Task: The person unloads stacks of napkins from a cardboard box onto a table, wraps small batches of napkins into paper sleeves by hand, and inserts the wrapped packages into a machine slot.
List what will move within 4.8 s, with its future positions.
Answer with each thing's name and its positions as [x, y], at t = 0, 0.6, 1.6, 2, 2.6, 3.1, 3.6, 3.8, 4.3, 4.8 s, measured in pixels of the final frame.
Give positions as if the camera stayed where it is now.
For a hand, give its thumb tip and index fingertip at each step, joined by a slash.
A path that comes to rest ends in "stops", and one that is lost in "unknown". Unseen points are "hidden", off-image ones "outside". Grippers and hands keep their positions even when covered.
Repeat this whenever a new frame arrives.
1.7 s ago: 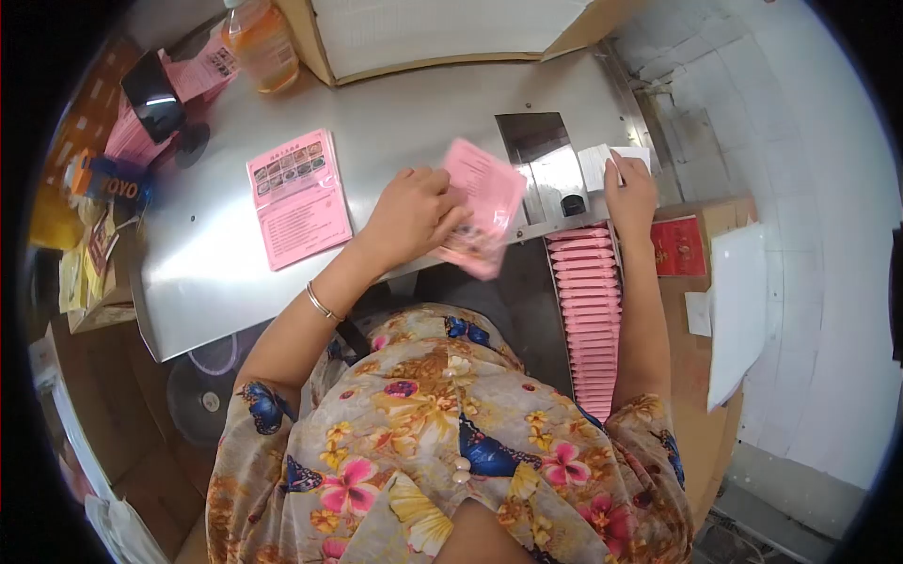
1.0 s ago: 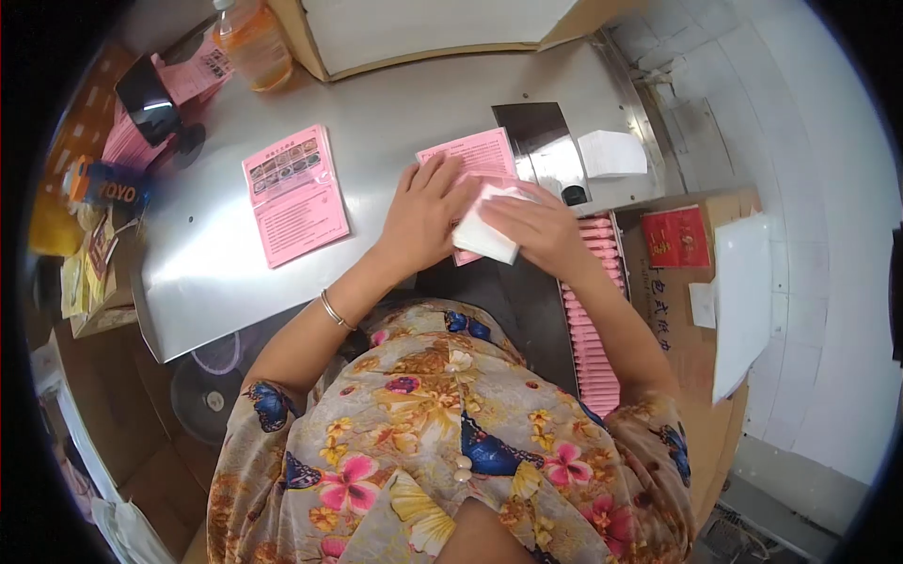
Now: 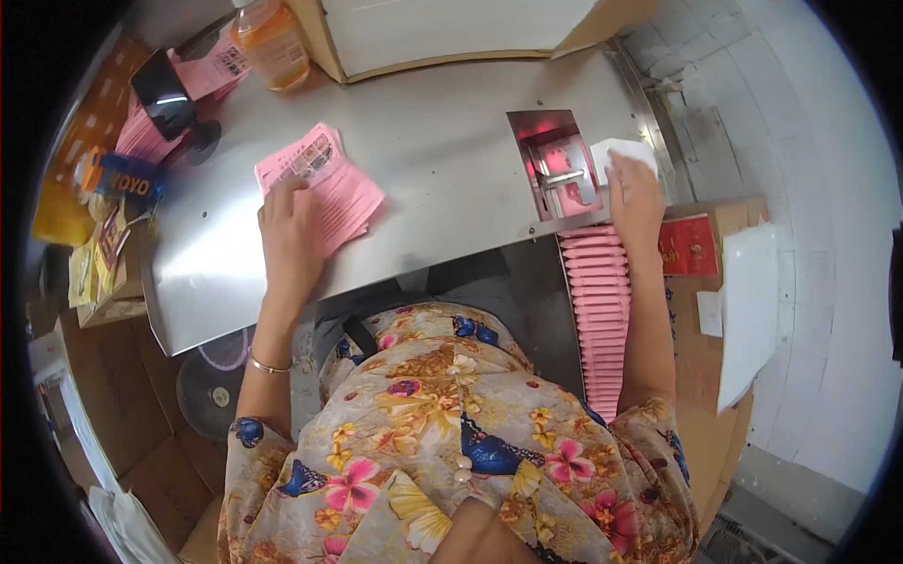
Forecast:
pink printed paper sleeve: [325, 189] [455, 205] [491, 185] [481, 209] [490, 167] [487, 175] [522, 176] [537, 179] [558, 188] [558, 188]
pink printed paper sleeve: hidden hidden hidden hidden hidden hidden hidden [309, 195] [441, 194] [444, 202]
small batch of white napkins: hidden [611, 159] [606, 166] [601, 169] [513, 144] [510, 216] hidden hidden hidden hidden
left hand: [319, 213]/[313, 202] [443, 231]/[446, 195] [505, 216]/[503, 192] [470, 233]/[475, 212] [507, 218]/[521, 155] [479, 217]/[479, 168] [429, 213]/[425, 160] [304, 213]/[301, 187] [443, 223]/[442, 215] [428, 229]/[431, 196]
right hand: [613, 171]/[612, 151] [620, 164]/[624, 140] [613, 173]/[619, 155] [614, 175]/[612, 151] [496, 188]/[474, 162] [525, 225]/[506, 210] [527, 180]/[527, 170] [547, 178]/[549, 174] [602, 171]/[610, 151] [602, 183]/[608, 157]

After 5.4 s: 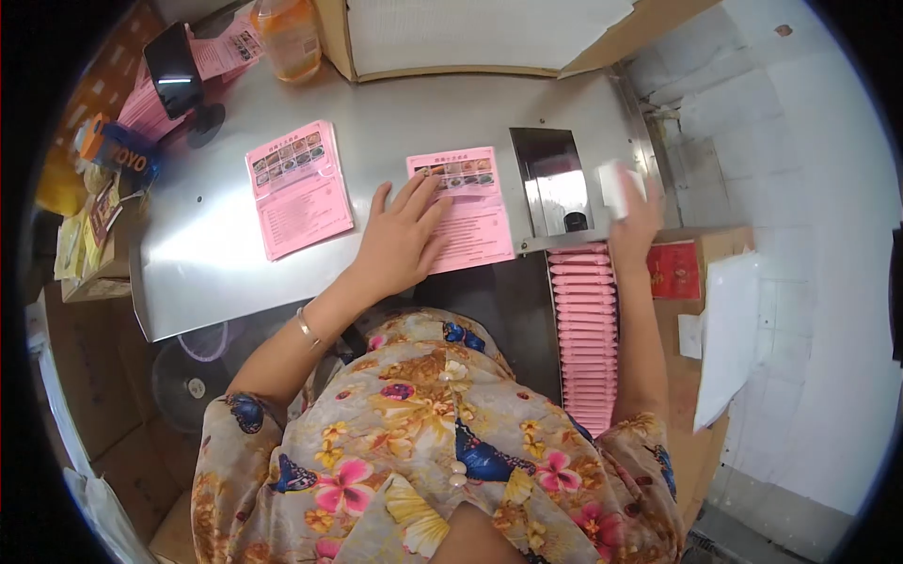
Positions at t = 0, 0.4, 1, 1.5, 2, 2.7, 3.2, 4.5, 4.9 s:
pink printed paper sleeve: [460, 210] [460, 171] [455, 192] [484, 217] [488, 206] [485, 192] [465, 222] [542, 193] [564, 194]
small batch of white napkins: [615, 189] [608, 181] [596, 169] [587, 160] [486, 222] [605, 190] [607, 190] hidden hidden
thin stack of white napkins: [635, 188] [635, 188] [635, 188] [635, 188] [635, 188] [635, 188] [635, 188] [635, 188] [609, 231]
left hand: [441, 238]/[445, 199] [471, 229]/[493, 167] [484, 228]/[482, 154] [468, 220]/[477, 174] [471, 186]/[471, 182] [510, 240]/[523, 216] [449, 213]/[445, 208] [319, 194]/[322, 168] [387, 208]/[395, 184]
right hand: [612, 197]/[616, 169] [450, 188]/[440, 160] [450, 170]/[446, 163] [564, 172]/[559, 163] [497, 235]/[489, 205] [599, 189]/[608, 171] [606, 201]/[611, 180] [557, 209]/[555, 190] [598, 256]/[600, 217]

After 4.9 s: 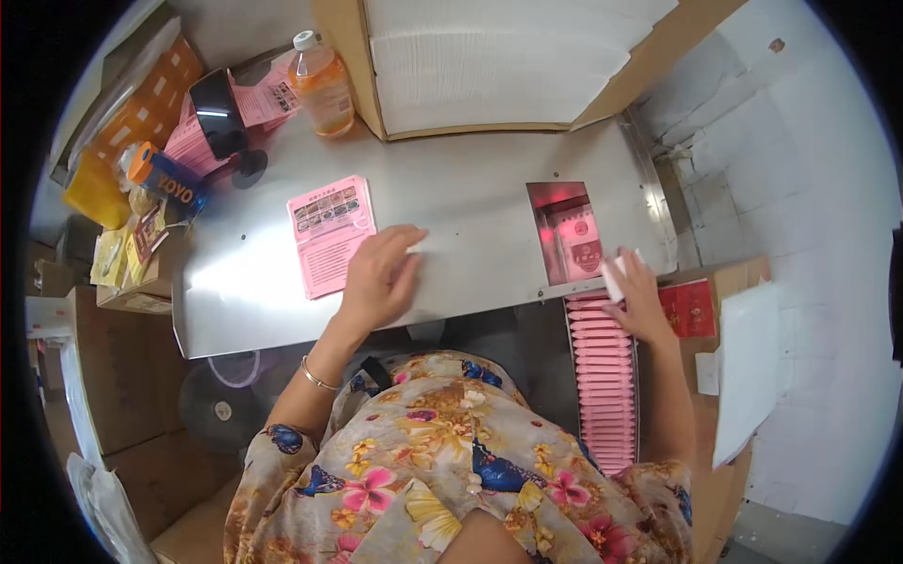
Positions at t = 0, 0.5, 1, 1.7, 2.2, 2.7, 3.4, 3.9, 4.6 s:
thin stack of white napkins: [621, 275] [506, 152] stops
long row of white napkins: [494, 17] [494, 17] [494, 17] outside outside outside outside outside outside
left hand: [415, 257]/[421, 236] [434, 249]/[442, 228] [414, 18]/outside outside outside outside outside outside outside
right hand: [611, 299]/[611, 262] [537, 167]/[516, 142] [588, 64]/[604, 26] [635, 6]/[670, 7] [644, 13]/[675, 6] [633, 17]/[673, 8] [630, 8]/outside [638, 1]/outside outside

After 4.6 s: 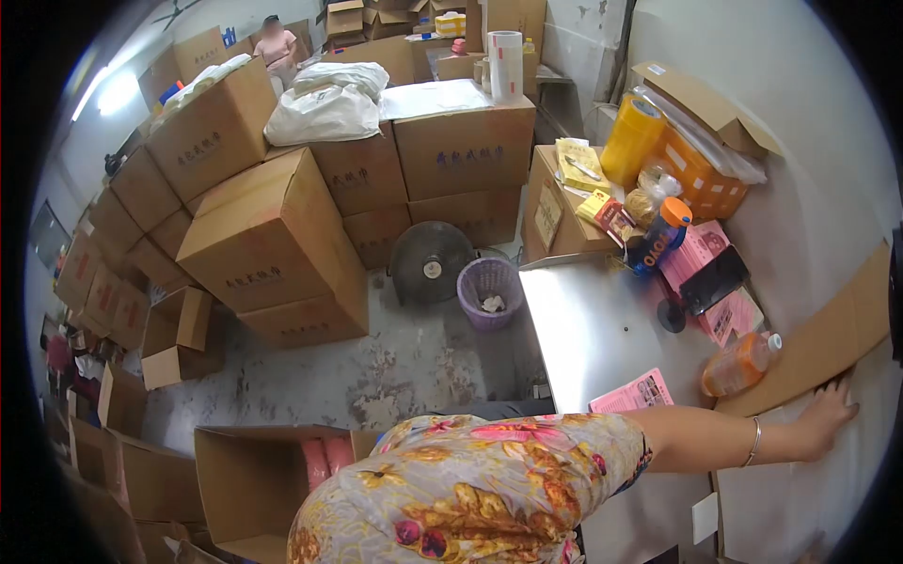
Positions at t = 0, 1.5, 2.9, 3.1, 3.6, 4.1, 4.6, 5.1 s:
long row of white napkins: [851, 479] [714, 514] [706, 488] stops
thick stack of white napkins: hidden hidden hidden hidden hidden hidden [712, 539] [718, 562]
left hand: [831, 445]/[853, 414] [687, 495]/[713, 479] outside outside unknown
right hand: [834, 430]/[842, 383] outside outside outside outside outside/[726, 561] [692, 536]/[722, 541] outside

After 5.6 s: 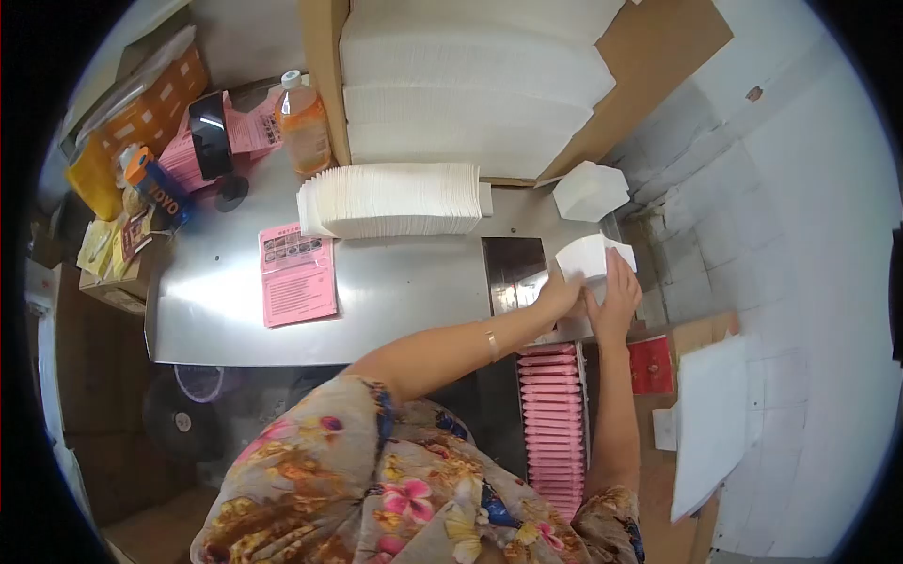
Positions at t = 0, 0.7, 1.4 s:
thick stack of white napkins: [593, 259] [582, 222] [584, 219]
left hand: [579, 266]/[582, 276] [286, 291]/[283, 266] [309, 222]/[302, 193]
right hand: [587, 291]/[610, 252] [590, 236]/[610, 205] [511, 197]/[524, 187]

